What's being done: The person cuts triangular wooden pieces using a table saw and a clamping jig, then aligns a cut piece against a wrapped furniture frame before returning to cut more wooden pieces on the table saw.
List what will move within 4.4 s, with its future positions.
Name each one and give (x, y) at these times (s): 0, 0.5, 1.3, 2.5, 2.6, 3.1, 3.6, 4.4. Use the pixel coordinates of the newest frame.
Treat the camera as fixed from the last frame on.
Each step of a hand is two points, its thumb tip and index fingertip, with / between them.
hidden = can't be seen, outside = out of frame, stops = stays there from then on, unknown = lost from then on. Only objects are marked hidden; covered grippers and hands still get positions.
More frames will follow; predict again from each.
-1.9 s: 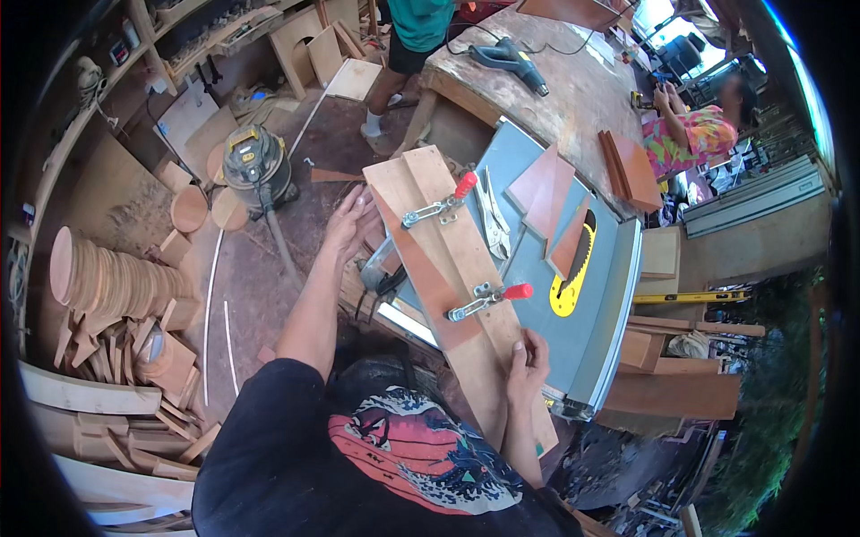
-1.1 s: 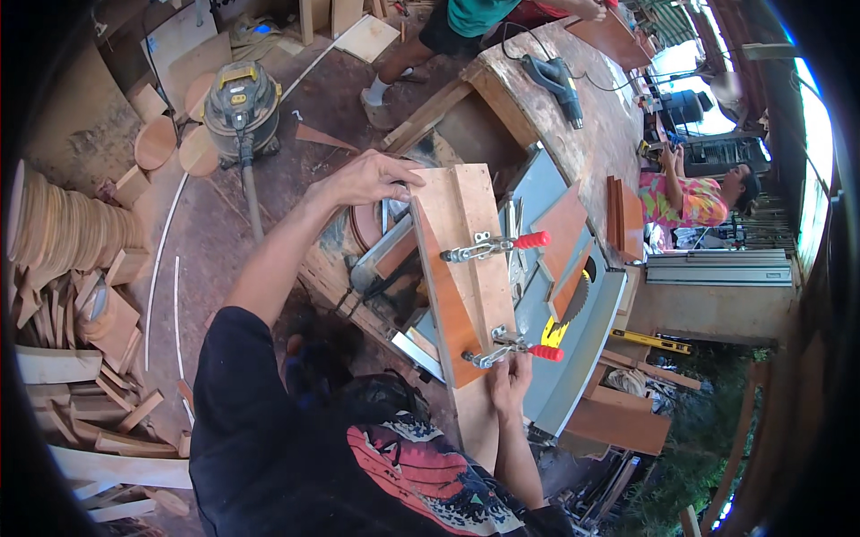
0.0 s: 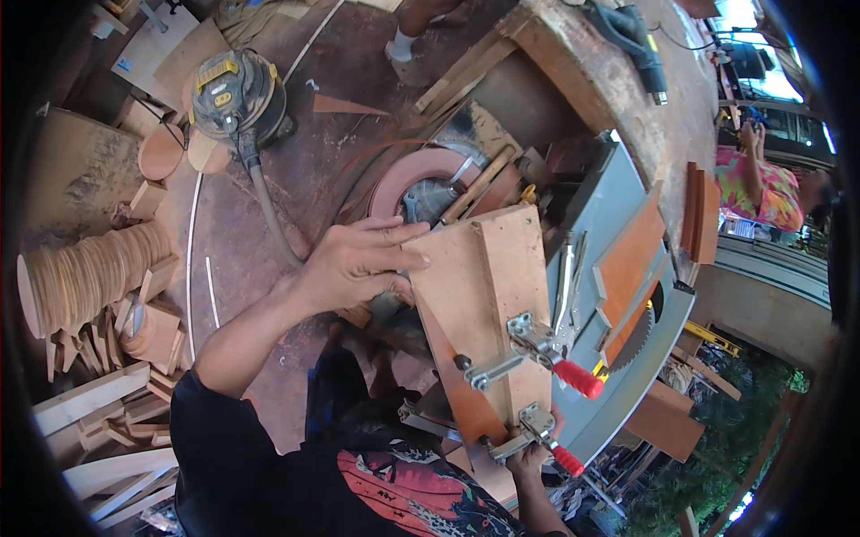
plywood jig with red toggle clamps: (494, 342) (486, 350) (474, 360) (553, 469) stops
orange-brown triangular wood piece: (460, 383) (451, 385) (441, 384) (473, 353) (476, 355) (489, 389) (491, 388) (500, 388)
left hand: (406, 289)/(422, 255) (399, 305)/(422, 266) (387, 296)/(405, 260) (453, 369)/(508, 339) (456, 373)/(510, 345) (477, 414)/(521, 391) stops
right hand: (513, 424)/(546, 402) (517, 424)/(540, 402) (519, 431)/(529, 420) (462, 387)/(507, 362) (464, 384)/(511, 365) (480, 416)/(524, 401) (482, 416)/(525, 401) (490, 419)/(529, 401)

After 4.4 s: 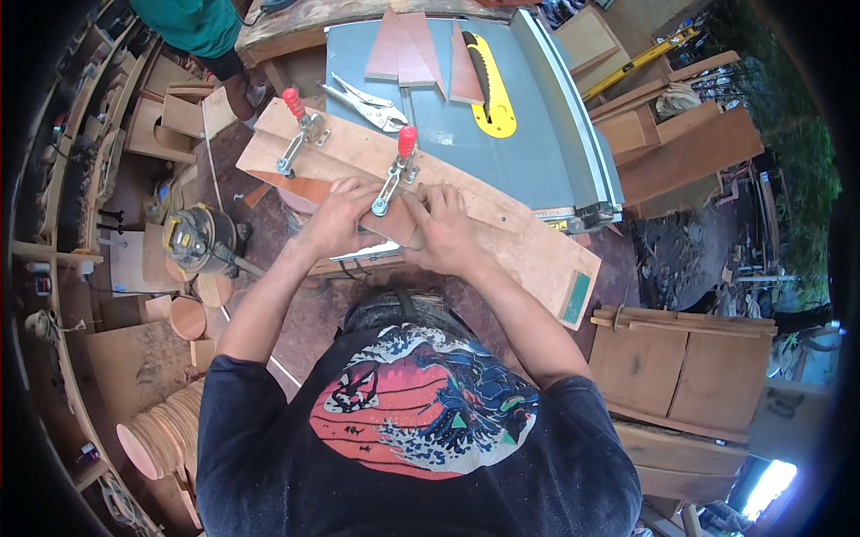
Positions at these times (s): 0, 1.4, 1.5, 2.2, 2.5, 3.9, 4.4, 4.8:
plywood jig with red toggle clamps: (427, 201) (423, 250) (430, 259) (548, 311) (547, 291) (560, 272) (573, 285) (573, 281)
orange-brown triangular wood piece: (360, 204) (358, 239) (365, 244) (509, 244) (506, 230) (519, 204) (526, 207) (529, 211)
reddish triangular wood offcut: (464, 72) (464, 72) (464, 72) (464, 72) (459, 69) (435, 52) stops
left hand: (380, 241)/(391, 191) (296, 198)/(307, 194) (307, 204)/(317, 198) (454, 161)/(458, 143) (428, 113)/(446, 89) (426, 255)/(416, 235) (517, 250)/(498, 208) (519, 256)/(506, 209)
right hand: (412, 244)/(409, 194) (557, 363)/(554, 352) (556, 378)/(553, 367) (541, 461)/(539, 449) (543, 448)/(542, 438) (556, 408)/(550, 393) (558, 402)/(556, 387) (559, 401)/(554, 386)

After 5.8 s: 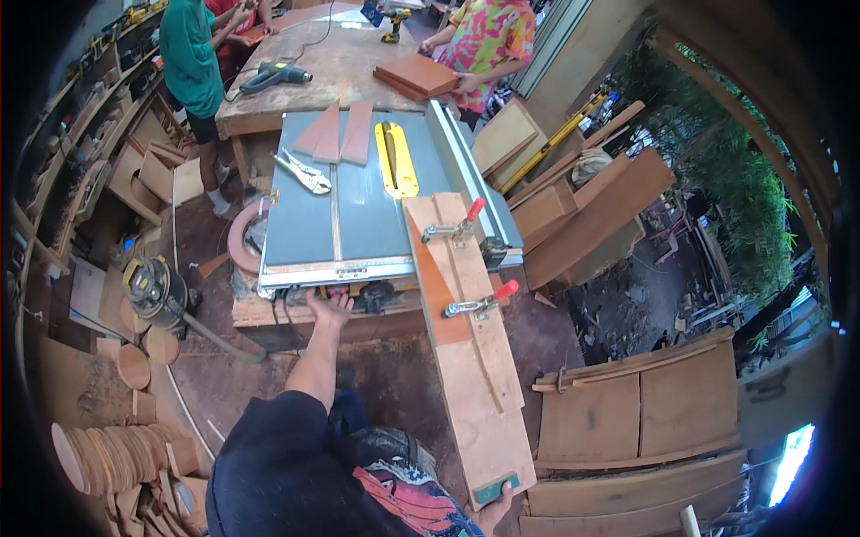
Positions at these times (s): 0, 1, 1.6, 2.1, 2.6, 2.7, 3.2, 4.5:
plywood jig with red toggle clamps: (470, 336) (465, 317) (460, 290) (458, 280) (455, 272) (456, 272) (451, 259) (442, 231)
orange-brown triangular wood piece: (438, 295) (435, 277) (431, 256) (429, 246) (427, 238) (428, 236) (423, 225) (417, 198)
left hand: (310, 282)/(333, 285) (439, 327)/(418, 284) unknown
right hand: (510, 481)/(509, 466) (503, 458)/(495, 445) (503, 434)/(493, 423) (501, 424)/(490, 413) (497, 416)/(486, 406) (496, 414)/(485, 404) (473, 412)/(479, 401) (471, 382)/(457, 335)

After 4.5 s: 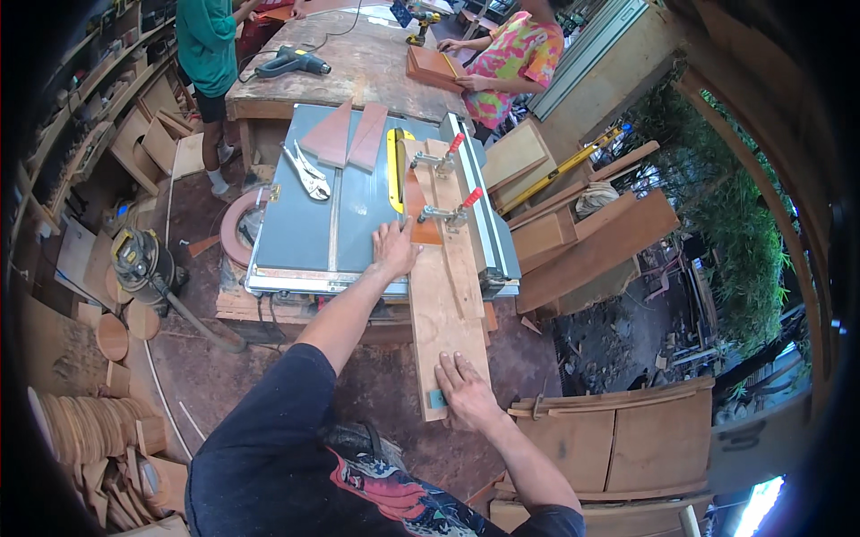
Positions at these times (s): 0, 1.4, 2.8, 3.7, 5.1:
plywood jig with red toggle clamps: (441, 252) (440, 210) (436, 208) (453, 388) (320, 252)
orange-brown triangular wood piece: (421, 215) (418, 168) (422, 162) (435, 350) (272, 248)
left hand: (420, 246)/(408, 213) (305, 292)/(317, 304) (327, 362)/(327, 362) (427, 367)/(429, 363) (261, 221)/(239, 220)
right hand: (450, 408)/(442, 361) (449, 332)/(437, 290) (441, 327)/(443, 290) (478, 534)/(473, 515) (333, 303)/(309, 275)

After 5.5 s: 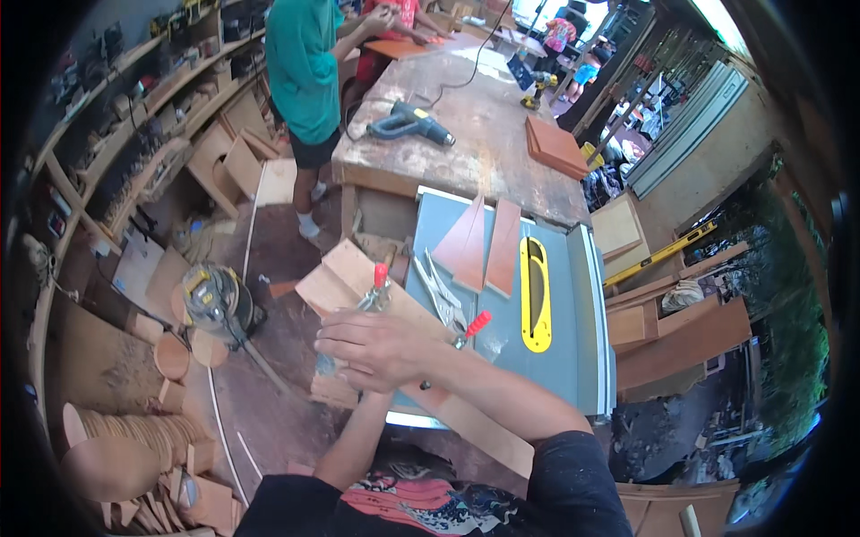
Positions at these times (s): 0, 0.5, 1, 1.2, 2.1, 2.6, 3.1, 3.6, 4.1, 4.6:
plywood jig with red toggle clamps: (423, 360) (453, 373) (464, 397) (464, 397) (464, 397) (464, 397) (464, 397) hidden hidden hidden
orange-brown triangular wood piece: (410, 389) (298, 386) (611, 497) (636, 505) (667, 377) (663, 299) (639, 219) (623, 157) (604, 127) (593, 99)
left hand: (388, 342)/(361, 328) (274, 354)/(262, 345) (614, 476)/(612, 461) (639, 492)/(635, 482) (670, 368)/(669, 369) (659, 302)/(669, 299) (632, 216)/(646, 220) (616, 152)/(630, 161) (606, 125)/(606, 134) (587, 97)/(586, 100)
right hand: (359, 349)/(340, 323) (495, 424)/(500, 395) (606, 523)/(608, 507) (633, 525)/(634, 517) (655, 426)/(657, 418) (667, 335)/(666, 330) (644, 253)/(641, 250) (628, 199)/(626, 199) (606, 126)/(601, 127) (594, 96)/(593, 97)

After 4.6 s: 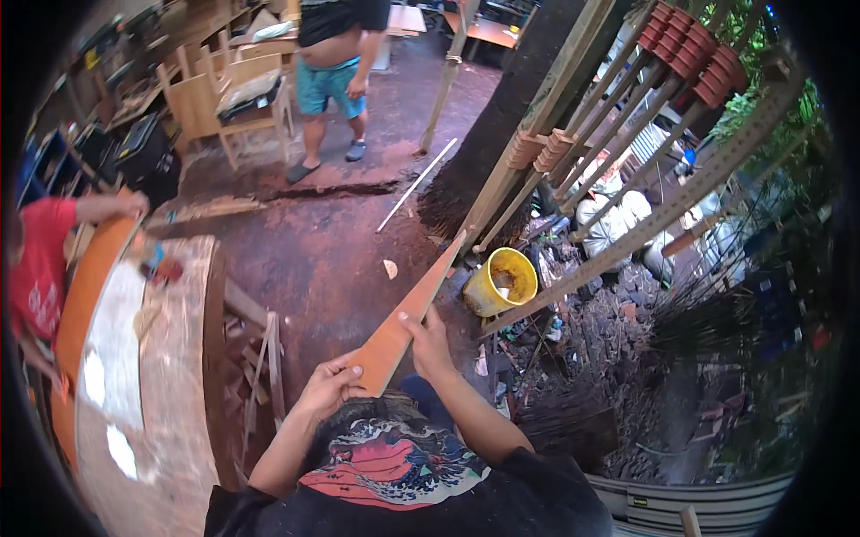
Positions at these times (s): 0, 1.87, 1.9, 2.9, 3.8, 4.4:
orange-brown triangular wood piece: (399, 329) (396, 29) (398, 27) (483, 20) (535, 29) (563, 35)
left hand: (360, 363)/(369, 349) (385, 32)/(378, 32) (387, 30)/(381, 29) (466, 18)/(467, 19) (525, 24)/(525, 25) (546, 25)/(546, 26)
right hand: (403, 311)/(406, 297) (402, 26)/(397, 29) (404, 25)/(399, 28) (485, 18)/(488, 21) (536, 29)/(536, 30) (568, 36)/(567, 36)

